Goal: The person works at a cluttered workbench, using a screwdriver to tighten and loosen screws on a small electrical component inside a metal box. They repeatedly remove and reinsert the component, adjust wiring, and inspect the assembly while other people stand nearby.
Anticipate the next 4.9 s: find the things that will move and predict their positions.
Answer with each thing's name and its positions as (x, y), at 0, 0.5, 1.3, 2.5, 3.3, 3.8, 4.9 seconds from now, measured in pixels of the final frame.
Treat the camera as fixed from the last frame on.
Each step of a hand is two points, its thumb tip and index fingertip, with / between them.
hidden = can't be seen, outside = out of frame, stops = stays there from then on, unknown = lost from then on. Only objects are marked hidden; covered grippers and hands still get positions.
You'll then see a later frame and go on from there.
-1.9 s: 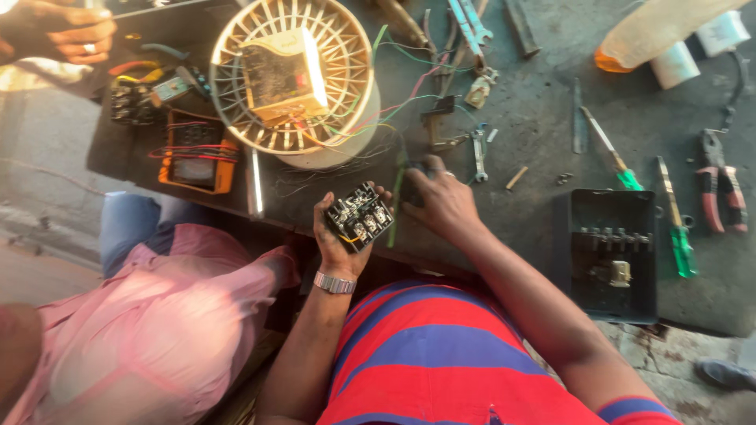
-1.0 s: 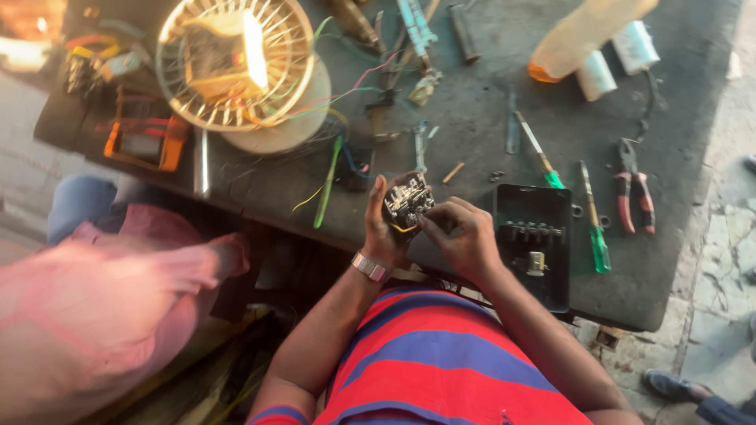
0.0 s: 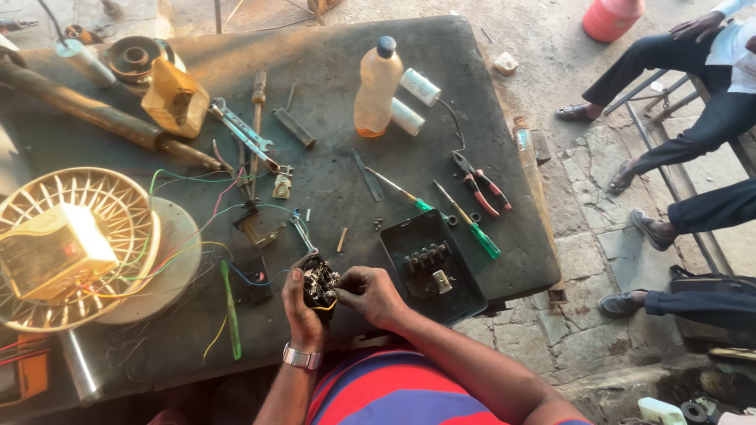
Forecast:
black contactor with yellow wire loop: (319, 284) (306, 289) (307, 287) (306, 286) (307, 296) (310, 292) (314, 280)
left hand: (292, 271)/(311, 256) (279, 274)/(301, 261) (280, 270)/(305, 265) (278, 273)/(298, 266) (272, 284)/(304, 270) (278, 279)/(307, 270) (279, 262)/(295, 253)
right hand: (335, 294)/(338, 289) (322, 299)/(324, 295) (322, 299)/(321, 293) (323, 292)/(325, 290) (318, 278)/(321, 273) (322, 275)/(322, 270) (335, 263)/(333, 257)

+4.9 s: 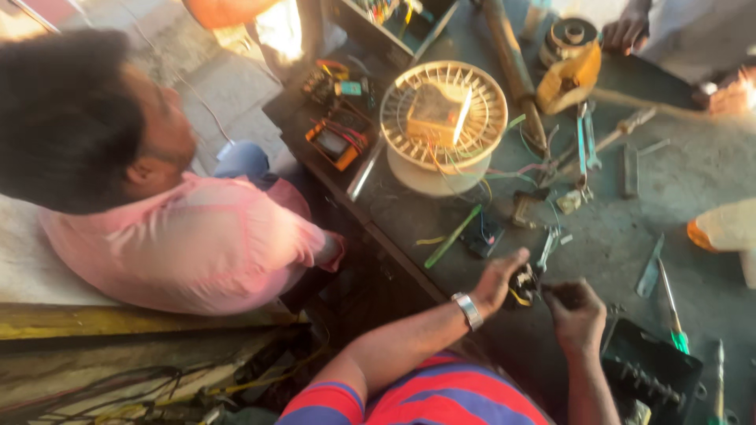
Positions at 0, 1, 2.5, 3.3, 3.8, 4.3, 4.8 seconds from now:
black contactor with yellow wire loop: (522, 284) (522, 272) (537, 283) (548, 288) (552, 285) (545, 283) (513, 251)
left hand: (522, 247)/(532, 253) (529, 244)/(530, 262) (546, 250)/(538, 272) (562, 261)/(550, 283) (563, 256)/(552, 278) (556, 249)/(552, 271) (507, 215)/(519, 232)
right hand: (548, 293)/(552, 287) (523, 285)/(530, 277) (542, 290)/(555, 294) (554, 294)/(565, 295) (558, 290)/(572, 287) (572, 296)/(582, 296) (563, 310)/(562, 297)

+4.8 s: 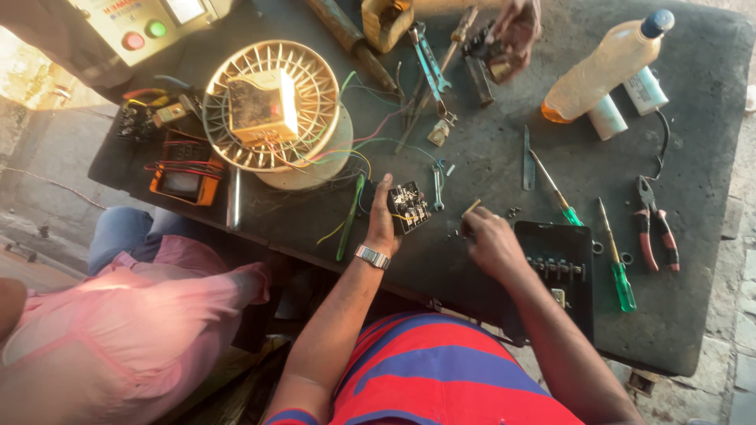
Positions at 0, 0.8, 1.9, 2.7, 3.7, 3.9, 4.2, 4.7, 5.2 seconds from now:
black contactor with yellow wire loop: (408, 207) (391, 198) (394, 201) (356, 207) (385, 216) (392, 210) (396, 206) (418, 207) (416, 217)
metal solenoid coil with bracket: hidden (483, 109) (481, 123) stops
thin green wire with blue end: hidden hidden hidden (420, 157) (438, 172) (441, 167) (432, 165) stops
left hand: (385, 177)/(406, 184) (373, 164)/(398, 177) (368, 167)/(400, 173) (320, 177)/(360, 176) (358, 185)/(389, 188) (363, 176)/(404, 185) (368, 175)/(406, 176) (398, 157)/(445, 178) (401, 159)/(450, 172)
right hand: (470, 238)/(466, 227) (461, 135)/(468, 93) (458, 138)/(493, 84) (434, 205)/(446, 188) (441, 169)/(449, 159) (444, 170)/(456, 162) (448, 170)/(455, 161) (460, 187)/(455, 178) (449, 199)/(439, 193)

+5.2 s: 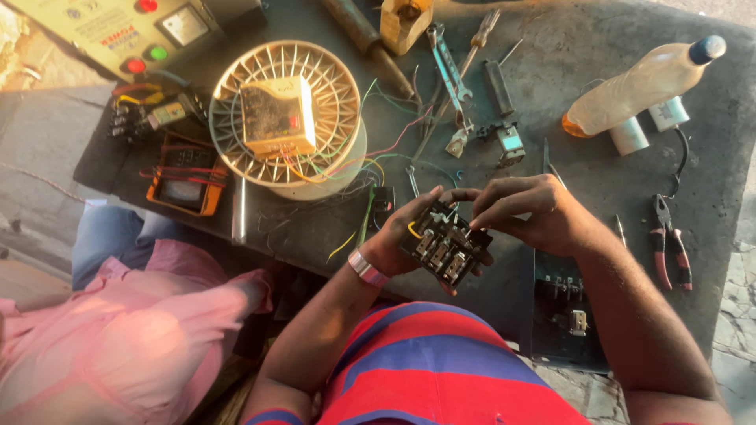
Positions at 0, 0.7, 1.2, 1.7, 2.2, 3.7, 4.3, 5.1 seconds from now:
black contactor with yellow wire loop: (448, 244) (362, 222) (334, 242) (376, 210) (399, 209) (332, 237) (359, 236) (379, 256)
black relay block: (382, 207) (379, 209) (377, 211) (395, 230) (413, 227) (377, 210) (420, 195) (390, 266)
left hand: (436, 184)/(483, 196) (331, 182)/(381, 180) (297, 216)/(339, 204) (341, 201)/(368, 174) (367, 200)/(393, 182) (324, 247)/(317, 222) (333, 238)/(344, 225) (363, 237)/(385, 226)
right hand: (486, 228)/(477, 222) (469, 195)/(468, 187) (394, 230)/(380, 187) (410, 252)/(420, 205) (402, 251)/(430, 199) (383, 228)/(382, 188) (427, 220)/(428, 168) (417, 282)/(381, 238)

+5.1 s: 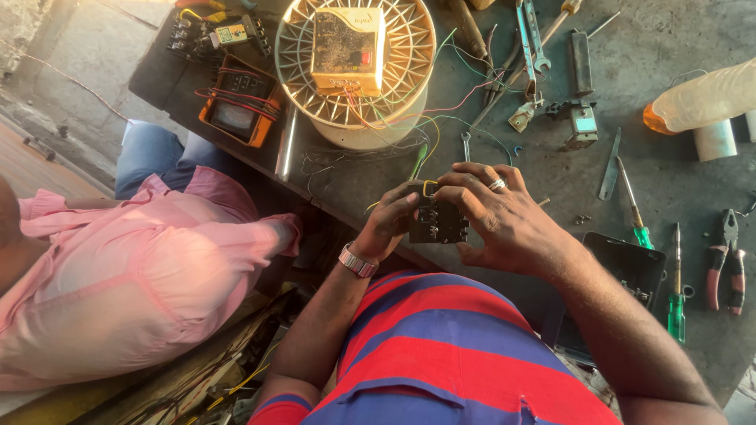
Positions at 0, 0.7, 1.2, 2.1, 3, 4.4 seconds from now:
black contactor with yellow wire loop: (428, 215) (439, 212) (449, 208) (431, 202) (451, 209) (452, 209)
black relay block: (452, 221) (464, 218) (472, 211) (454, 200) (475, 206) (474, 207)
left hand: (413, 194)/(435, 187) (428, 192)/(446, 186) (437, 188)/(458, 178) (421, 193)/(431, 184) (440, 207)/(455, 185) (444, 208)/(451, 187)
right hand: (464, 247)/(439, 195) (455, 246)/(452, 187) (464, 246)/(468, 171) (527, 202)/(545, 168) (508, 232)/(511, 225) (533, 228)/(532, 220)

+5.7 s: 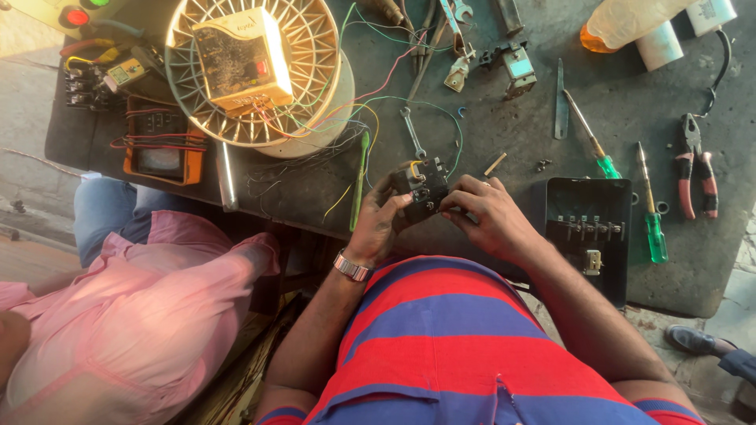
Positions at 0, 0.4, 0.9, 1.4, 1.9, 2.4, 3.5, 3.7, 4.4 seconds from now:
black contactor with yellow wire loop: (416, 192) (416, 190) (416, 191) (419, 194) (421, 194) (422, 196) (436, 212) (436, 212) (445, 219)
black relay block: (435, 183) (436, 184) (438, 186) (439, 187) (442, 189) (442, 191) (459, 214) (460, 214) (468, 221)
left hand: (407, 197)/(411, 166) (410, 198)/(416, 167) (406, 196)/(410, 169) (407, 197)/(411, 170) (410, 199)/(414, 170) (410, 201)/(416, 172) (429, 214)/(439, 184) (429, 215)/(440, 185) (438, 217)/(446, 198)
right hand: (445, 217)/(444, 211) (446, 215)/(451, 206) (492, 190)/(493, 181) (498, 204)/(498, 198) (499, 207)/(491, 197) (491, 199)/(499, 197) (456, 192)/(457, 182) (454, 192)/(458, 181) (583, 183)/(581, 179)

